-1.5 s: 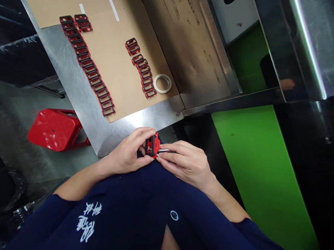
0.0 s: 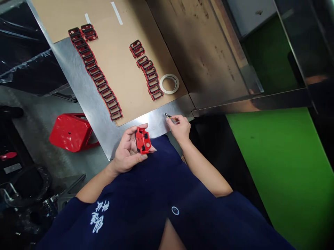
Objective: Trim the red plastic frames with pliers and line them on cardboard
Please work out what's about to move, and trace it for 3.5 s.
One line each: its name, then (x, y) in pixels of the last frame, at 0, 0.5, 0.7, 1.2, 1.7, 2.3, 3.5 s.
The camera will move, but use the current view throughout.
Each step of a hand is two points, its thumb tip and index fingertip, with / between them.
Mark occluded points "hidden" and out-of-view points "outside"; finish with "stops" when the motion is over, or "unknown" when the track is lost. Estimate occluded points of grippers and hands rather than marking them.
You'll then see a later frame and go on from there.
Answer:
red and black plastic frame: (143, 140) (114, 61) (102, 47) (91, 38) (91, 38) (91, 38) hidden
small bunch of red and black frames: (137, 49) (137, 49) (137, 49) (137, 49) (139, 56) (144, 62) hidden
left hand: (148, 156)/(140, 128) (121, 69)/(112, 63) (106, 46)/(97, 44) (122, 46)/(123, 32) (138, 61)/(140, 56) (142, 70)/(140, 55) outside
right hand: (168, 118)/(171, 118) (168, 114)/(171, 112) (168, 115)/(171, 112) (168, 115)/(171, 111) (168, 116)/(169, 114) (169, 114)/(170, 116) outside

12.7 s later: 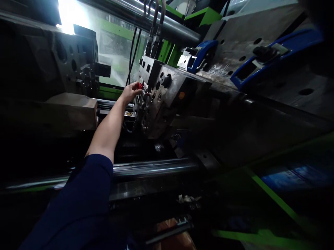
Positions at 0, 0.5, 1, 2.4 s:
red plastic insert: (140, 86) (140, 86) (156, 108) hidden
red plastic insert: hidden hidden (192, 224) (139, 91)
left hand: (143, 91)/(142, 85) (146, 89)/(141, 86) (195, 248)/(202, 208) (144, 100)/(141, 86)

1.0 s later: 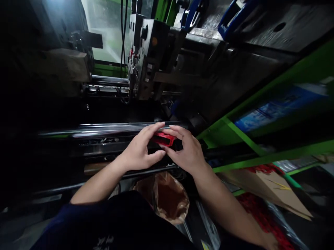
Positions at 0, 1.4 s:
red plastic insert: (164, 140) (131, 58)
left hand: (165, 153)/(169, 125) (136, 66)/(133, 53)

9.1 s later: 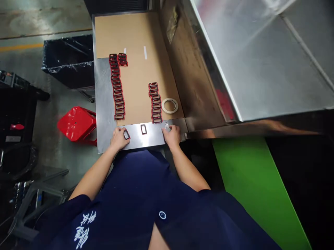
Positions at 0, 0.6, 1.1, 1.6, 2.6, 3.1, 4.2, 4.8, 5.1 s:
small metal cutting pliers: (168, 128) (132, 138) (123, 134) (127, 137) (125, 137) (122, 135) (153, 146) (154, 146) (157, 152)
red and black plastic frame: (126, 135) (122, 130) (123, 135) (119, 136) (121, 137) (122, 137) (130, 71) (127, 67) (125, 63)
left hand: (129, 140)/(126, 128) (125, 139)/(129, 127) (124, 142)/(130, 129) (125, 155)/(126, 127) (127, 156)/(128, 125) (127, 156)/(128, 126) (133, 72)/(125, 68) (127, 69)/(125, 68) (126, 67)/(125, 65)
right hand: (164, 128)/(170, 126) (138, 148)/(139, 143) (130, 139)/(131, 138) (134, 149)/(136, 147) (129, 151)/(128, 149) (130, 150)/(126, 148) (154, 151)/(153, 155) (155, 151)/(153, 156) (156, 157)/(153, 160)

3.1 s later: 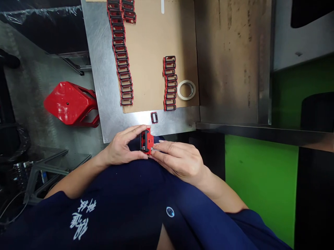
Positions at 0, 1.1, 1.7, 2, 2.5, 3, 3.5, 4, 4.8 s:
small metal cutting pliers: (156, 146) (173, 142) (175, 142) (176, 147) (180, 146) (177, 135) (169, 151) (169, 151) (170, 148)
red and black plastic frame: (147, 141) (137, 34) (133, 24) (131, 17) (130, 22) stops
red and black plastic frame: (154, 117) (154, 117) (154, 117) (154, 117) (157, 116) (147, 119) (156, 144) (156, 141) (156, 139)
left hand: (149, 158)/(151, 125) (141, 34)/(129, 26) (132, 29)/(129, 25) (132, 25)/(129, 20) (160, 119)/(160, 103) (148, 126)/(148, 109) (155, 153)/(165, 127) (155, 151)/(162, 126) (156, 150)/(162, 124)
right hand: (156, 155)/(152, 154) (171, 145)/(167, 147) (173, 147)/(167, 149) (173, 151)/(166, 151) (177, 150)/(176, 155) (175, 140)/(172, 137) (164, 156)/(163, 157) (162, 155)/(162, 156) (162, 154)/(162, 154)

